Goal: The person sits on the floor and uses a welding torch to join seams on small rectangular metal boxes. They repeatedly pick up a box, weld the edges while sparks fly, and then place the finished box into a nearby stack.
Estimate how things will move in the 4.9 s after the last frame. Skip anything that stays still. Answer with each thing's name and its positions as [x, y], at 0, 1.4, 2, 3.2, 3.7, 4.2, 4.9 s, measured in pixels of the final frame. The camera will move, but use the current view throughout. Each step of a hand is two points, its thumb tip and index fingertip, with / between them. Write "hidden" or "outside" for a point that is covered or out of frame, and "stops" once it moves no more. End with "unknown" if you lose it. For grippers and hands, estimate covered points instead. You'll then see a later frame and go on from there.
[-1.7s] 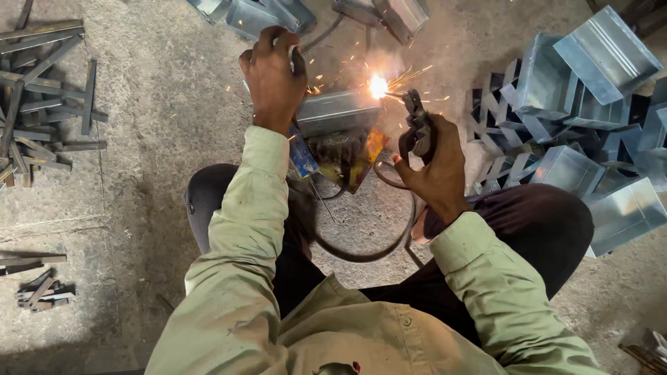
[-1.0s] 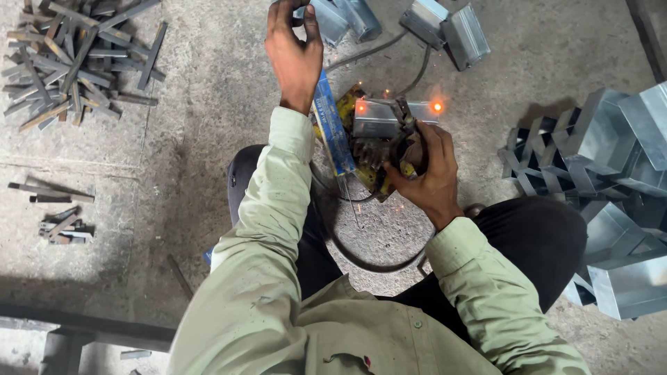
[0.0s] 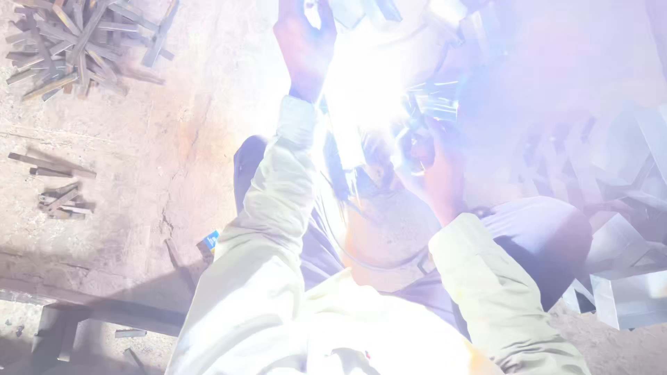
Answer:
welding electrode holder: [415, 133] [625, 201] [654, 241] [539, 189] [495, 161] [498, 153] [501, 153]
small galvanized metal box: outside outside outside [410, 135] [420, 120] [423, 108] [423, 108]
left hand: outside outside [605, 183]/[637, 176] [397, 149]/[408, 119] [410, 130]/[423, 92] [413, 69]/[411, 35] [418, 60]/[414, 32]
right hand: [396, 158]/[427, 117] [568, 204]/[654, 210] [591, 230]/outside [502, 195]/[564, 179] [468, 175]/[516, 150] [471, 170]/[519, 142] [474, 166]/[511, 142]

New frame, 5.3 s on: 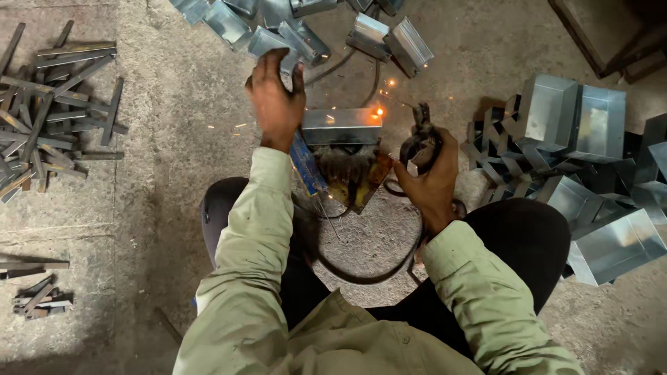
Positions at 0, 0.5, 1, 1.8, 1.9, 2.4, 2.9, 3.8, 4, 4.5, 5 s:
welding electrode holder: [421, 141] [337, 144] [339, 145] [340, 143] [347, 137] [441, 138] [487, 158] [467, 154] [457, 156] [449, 155] [448, 154]
small galvanized metal box: [341, 126] [341, 126] [341, 126] [341, 126] [341, 126] [353, 129] [348, 105] [365, 122] stops
left hand: [298, 67]/[285, 52] [248, 64]/[238, 55] [247, 66]/[233, 55] [247, 62]/[233, 52] [249, 66]/[236, 54] [352, 135]/[355, 109] [344, 119]/[348, 104] [360, 121]/[363, 116] [360, 133]/[362, 124] [362, 142]/[364, 119] [363, 141]/[362, 119]
right hand: [395, 159]/[432, 127] [330, 170]/[347, 127] [328, 169]/[342, 128] [329, 164]/[344, 125] [337, 160]/[357, 120] [412, 156]/[460, 128] [453, 171]/[508, 144] [437, 173]/[484, 141] [433, 176]/[472, 142] [428, 177]/[464, 141] [428, 175]/[463, 140]

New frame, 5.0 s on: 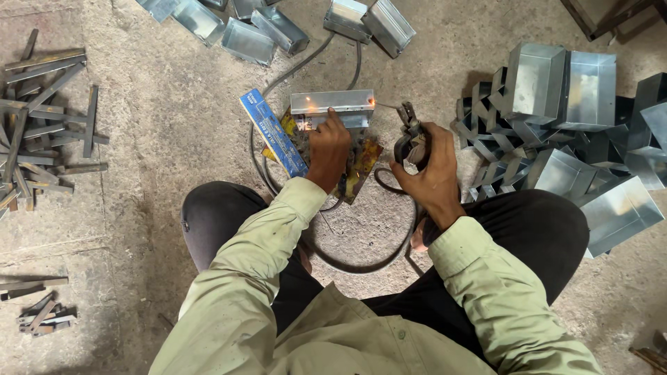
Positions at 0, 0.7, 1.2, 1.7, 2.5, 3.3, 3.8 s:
welding electrode holder: [412, 139] [431, 146] [411, 138] [412, 135] [391, 123] [318, 133] [318, 132]
left hand: [332, 130]/[327, 107] [333, 131]/[328, 106] [335, 131]/[330, 107] [340, 132]/[332, 107] [348, 135]/[332, 110] [333, 127]/[359, 117] [336, 130]/[358, 122]
right hand: [394, 162]/[424, 123] [426, 137]/[445, 128] [398, 163]/[418, 123] [399, 158]/[416, 124] [374, 148]/[403, 110] [315, 159]/[326, 122] [312, 152]/[323, 122]

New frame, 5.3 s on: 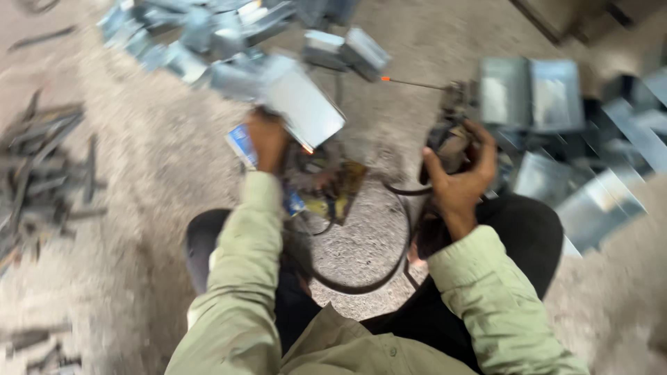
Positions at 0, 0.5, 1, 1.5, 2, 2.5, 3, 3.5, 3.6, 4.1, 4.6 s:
welding electrode holder: [450, 135] [536, 153] [547, 152] [534, 163] [435, 169] [394, 161] [392, 159] [392, 158] [391, 158] [393, 158] [394, 153]
small galvanized metal box: [599, 209] [599, 209] [585, 206] [442, 139] [330, 159] [322, 153] [322, 151] [321, 149] [321, 149] stops
left hand: [283, 115]/[275, 111] [463, 165]/[461, 140] [559, 184]/[566, 164] [414, 140]/[419, 118] [312, 160]/[318, 147] [326, 174]/[317, 153] [331, 175]/[320, 153] [330, 173]/[320, 151] [330, 173]/[320, 151] [329, 175]/[320, 151] [333, 171]/[323, 148]
right hand: [423, 149]/[465, 120] [515, 159]/[561, 141] [510, 168]/[576, 146] [503, 171]/[558, 151] [415, 178]/[451, 152] [386, 185]/[404, 149] [383, 181]/[399, 145] [383, 180]/[400, 146] [383, 180]/[400, 145] [383, 177]/[397, 146] [387, 162]/[395, 146]

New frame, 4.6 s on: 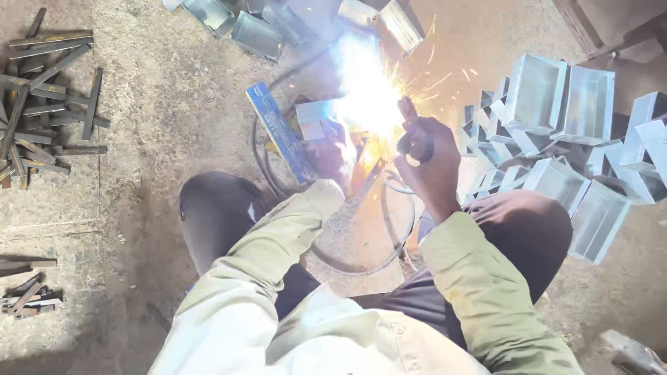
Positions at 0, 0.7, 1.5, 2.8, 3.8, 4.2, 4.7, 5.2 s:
welding electrode holder: [414, 132] [317, 140] [315, 135] [406, 131] [383, 123] [384, 122] [357, 116] [306, 134]
small galvanized metal box: [331, 117] [332, 114] [334, 103] [321, 114] [309, 113] stops
left hand: [344, 145]/[339, 120] [350, 144]/[344, 123] [353, 145]/[346, 129] [319, 126]/[327, 121] [213, 76]/[212, 56] [222, 72]/[220, 55] [180, 74]/[160, 50] [131, 62]/[116, 57]
right hand: [405, 141]/[417, 125] [318, 164]/[324, 124] [310, 155]/[312, 122] [387, 148]/[422, 118] [367, 142]/[386, 115] [369, 143]/[394, 113] [340, 137]/[364, 105] [301, 158]/[311, 121]

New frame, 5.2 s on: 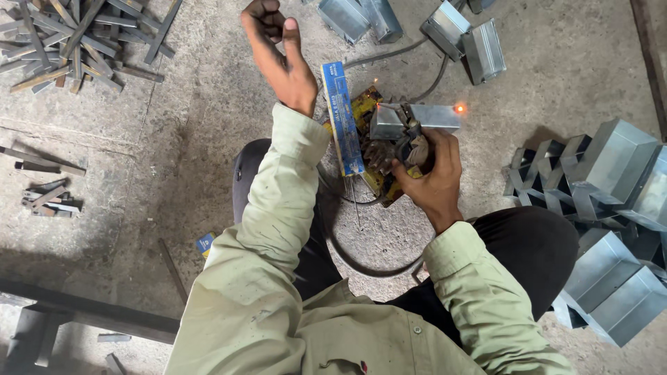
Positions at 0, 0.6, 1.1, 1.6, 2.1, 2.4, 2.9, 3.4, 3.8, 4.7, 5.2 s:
welding electrode holder: [412, 141] [412, 139] [413, 141] [535, 153] [619, 204] [642, 226] [630, 246] [592, 223] [519, 177] [506, 157] [498, 146]
small galvanized metal box: [415, 121] [415, 121] [415, 121] [426, 124] [417, 121] outside hidden hidden hidden hidden hidden
small galvanized metal box: [597, 271] [597, 271] [597, 271] [597, 271] [597, 271] [597, 271] [597, 271] [511, 141] [432, 120] [424, 112] [421, 108]
left hand: [291, 20]/[276, 9] [296, 18]/[284, 4] [297, 19]/outside [422, 136]/[439, 97] [400, 113]/[416, 93] [456, 19]/outside [544, 231]/[556, 222] [458, 126]/[472, 111] [402, 120]/[419, 102] [408, 146]/[405, 142] [405, 147]/[401, 142]
right hand: [396, 161]/[424, 130] [398, 157]/[407, 129] [402, 156]/[431, 127] [509, 164]/[561, 153] [583, 207]/[644, 204] [652, 238]/outside outside/[641, 223] [615, 222]/[583, 208] [496, 177]/[536, 164] [475, 163]/[507, 136] [473, 165]/[515, 133]

